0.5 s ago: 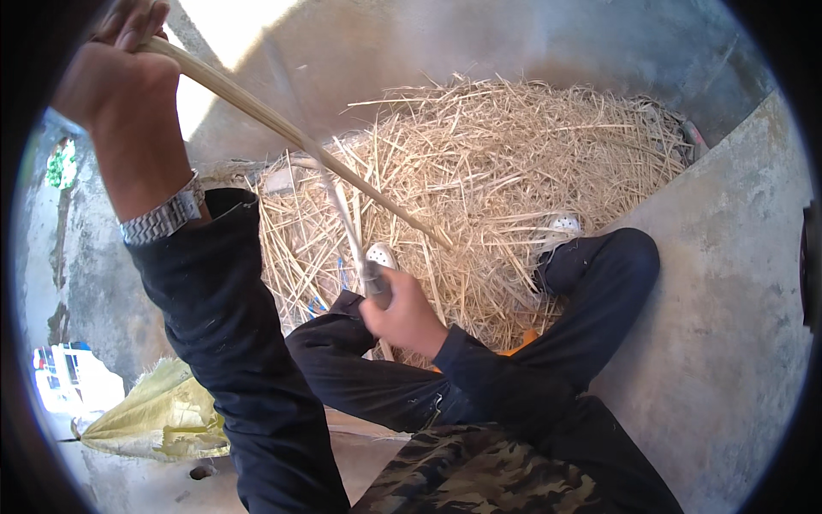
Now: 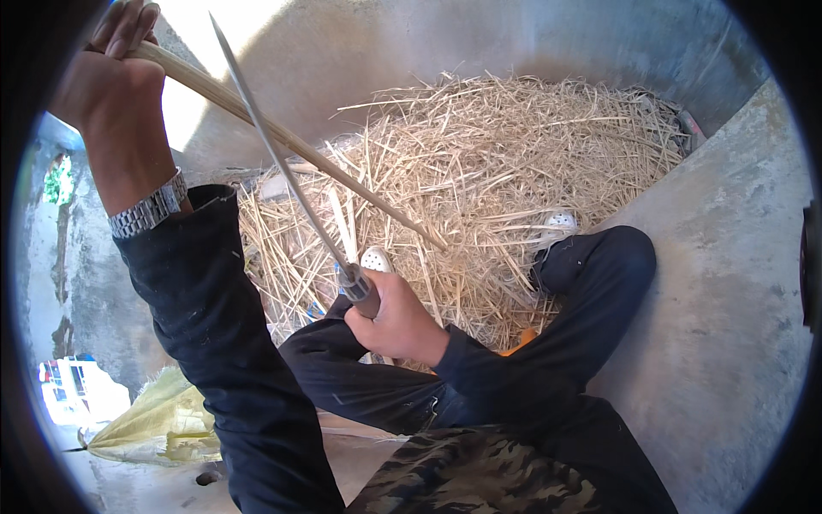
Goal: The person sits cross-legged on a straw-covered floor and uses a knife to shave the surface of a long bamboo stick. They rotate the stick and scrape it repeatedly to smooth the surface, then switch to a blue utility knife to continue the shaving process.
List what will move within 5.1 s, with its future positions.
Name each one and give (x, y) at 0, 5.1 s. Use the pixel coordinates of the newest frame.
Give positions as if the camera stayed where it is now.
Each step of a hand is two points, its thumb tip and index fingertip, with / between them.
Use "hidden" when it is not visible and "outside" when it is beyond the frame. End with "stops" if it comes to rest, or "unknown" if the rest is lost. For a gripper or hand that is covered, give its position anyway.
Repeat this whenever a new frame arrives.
long knife with gray handle: (298, 193) (405, 230)
right hand: (354, 311)/(355, 300) (415, 283)/(418, 284)

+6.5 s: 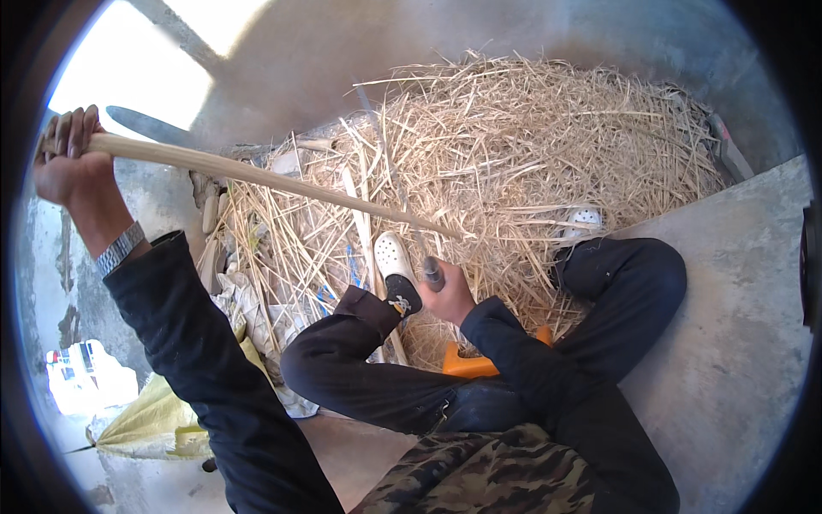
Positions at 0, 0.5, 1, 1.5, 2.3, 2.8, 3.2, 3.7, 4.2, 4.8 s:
long bamboo stick: (267, 179) (265, 165) (257, 144) (257, 187) (250, 155) (305, 104) (282, 106) (275, 117) (273, 144) (265, 149)
long knife with gray handle: (412, 229) (404, 213) (433, 221) (404, 212) (471, 216) (490, 234) (472, 234) (427, 197) (412, 205) (400, 189)
right hand: (431, 288)/(436, 285) (441, 283)/(448, 283) (459, 285)/(462, 285) (442, 280)/(449, 278) (472, 265)/(480, 266) (496, 270)/(498, 274) (472, 277)/(476, 278) (438, 251)/(443, 246) (435, 258)/(437, 254) (422, 252)/(426, 249)

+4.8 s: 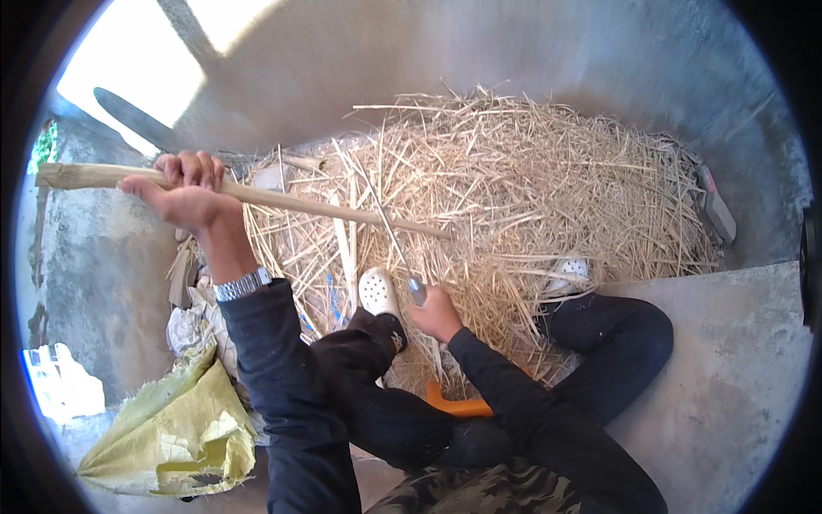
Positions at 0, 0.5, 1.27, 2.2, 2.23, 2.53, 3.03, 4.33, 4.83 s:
long bamboo stick: (257, 195) (247, 221) (260, 199) (294, 169) (293, 173) (313, 154) (269, 176) hidden (300, 171)
long knife with gray handle: (390, 234) (358, 240) (388, 228) (412, 228) (394, 226) (437, 219) (400, 227) (447, 259) (460, 263)
left hand: (118, 191)/(174, 174) (116, 228)/(166, 208) (113, 217)/(183, 194) (129, 167)/(222, 151) (123, 170)/(219, 152) (150, 138)/(256, 127) (121, 170)/(204, 148) unknown
right hand: (411, 303)/(414, 298) (401, 305)/(402, 296) (417, 300)/(423, 297) (430, 300)/(436, 300) (423, 300)/(429, 299) (444, 287)/(447, 280) (421, 289)/(422, 282) (452, 313)/(456, 310) (462, 309)/(467, 305)

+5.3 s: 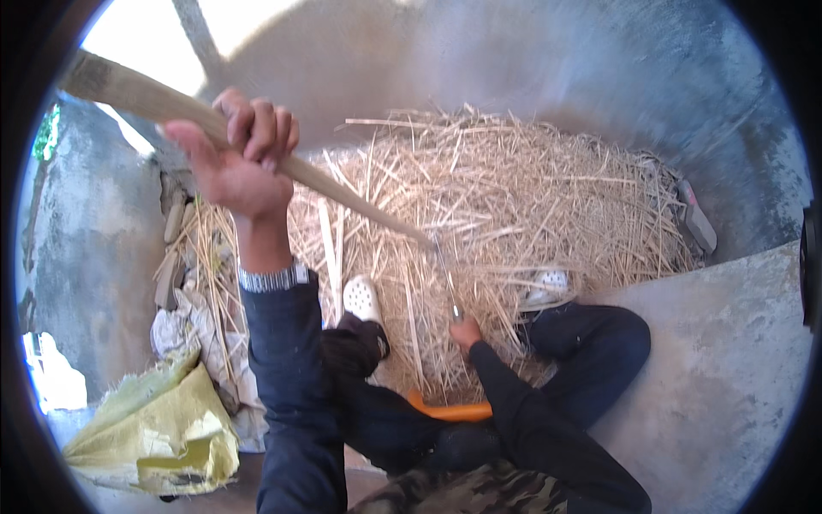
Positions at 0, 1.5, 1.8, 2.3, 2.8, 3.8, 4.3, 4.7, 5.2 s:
long bamboo stick: (290, 166) (299, 173) (296, 167) (299, 172) (274, 173) (287, 181) (292, 179) (285, 179) (283, 185)
long knife with gray handle: (448, 279) (405, 234) (408, 232) (422, 250) (428, 262) (367, 240) (435, 272) (438, 275) (461, 283)
left hand: (162, 128)/(249, 128) (158, 130)/(224, 126) (151, 140)/(210, 134) (151, 139)/(216, 135) (143, 142)/(199, 134) (142, 154)/(200, 148) (146, 154)/(203, 146) (143, 160)/(199, 151) (145, 164)/(202, 155)
right hand: (458, 326)/(460, 327) (410, 311)/(417, 314) (408, 307)/(414, 309) (421, 310)/(422, 306) (429, 312)/(430, 307) (402, 313)/(407, 314) (428, 314)/(431, 315) (438, 319)/(442, 318) (457, 329)/(461, 329)

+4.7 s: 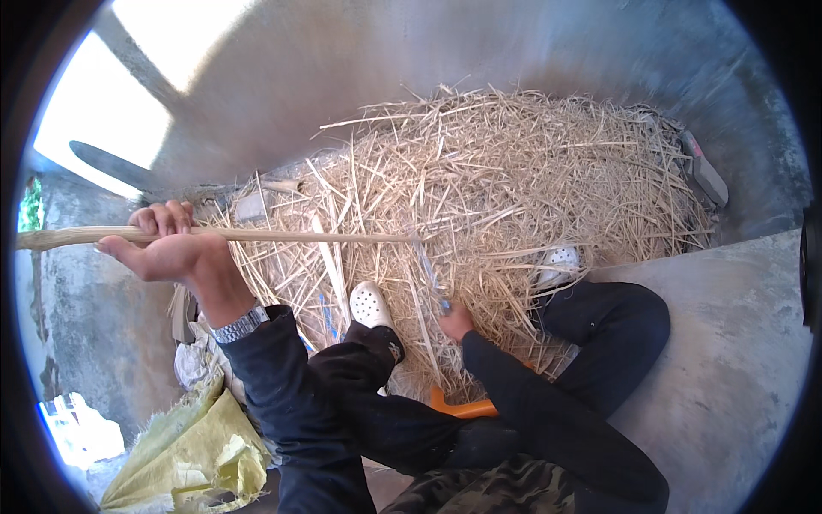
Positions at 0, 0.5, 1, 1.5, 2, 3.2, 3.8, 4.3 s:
long bamboo stick: (231, 234) (232, 239) (236, 265) (229, 269) (226, 279) (239, 282) (234, 269) (235, 274)
long knife with gray handle: (430, 272) (455, 276) (417, 274) (419, 267) (409, 275) (432, 283) (423, 277) (393, 272)
left hand: (100, 259)/(144, 234) (104, 261)/(150, 234) (95, 274)/(153, 248) (99, 285)/(154, 259) (107, 313)/(149, 279) (111, 322)/(149, 295) (106, 296)/(152, 272) (106, 307)/(153, 281)
right hand: (439, 317)/(443, 315) (460, 324)/(464, 322) (444, 332)/(448, 328) (451, 324)/(457, 321) (438, 330)/(441, 325) (447, 332)/(448, 327) (454, 327)/(459, 325) (430, 331)/(434, 328)

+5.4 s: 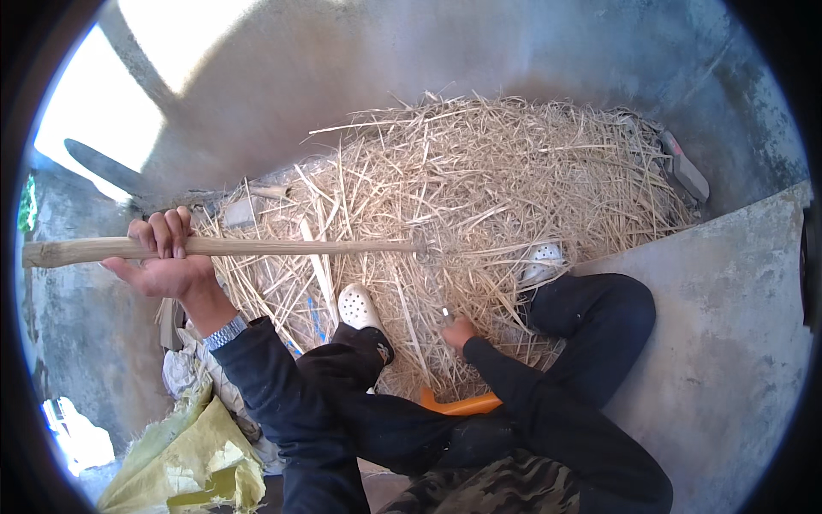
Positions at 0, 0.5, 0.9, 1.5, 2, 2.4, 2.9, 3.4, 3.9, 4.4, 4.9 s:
long bamboo stick: (226, 247) (179, 333) (170, 351) (221, 339) (268, 298) (295, 278) (304, 287) (291, 360) (270, 373) (341, 371) (397, 306)
long knife with gray handle: (435, 283) (443, 279) (540, 274) (568, 349) (565, 352) (569, 342) (569, 342) (569, 342) (569, 342) hidden hidden
blue utility knife: hidden hidden hidden hidden hidden (520, 388) (522, 392) (543, 374) (569, 348) (559, 135) (533, 147)
right hand: (439, 330)/(445, 327) (459, 318)/(462, 322) (571, 344)/(577, 330) (554, 391)/(565, 388) (541, 406)/(553, 401) (522, 391)/(528, 388) (525, 403)/(528, 396) (516, 375)/(520, 370) (564, 367)/(571, 362) (507, 165)/(514, 175) (492, 146)/(503, 148)

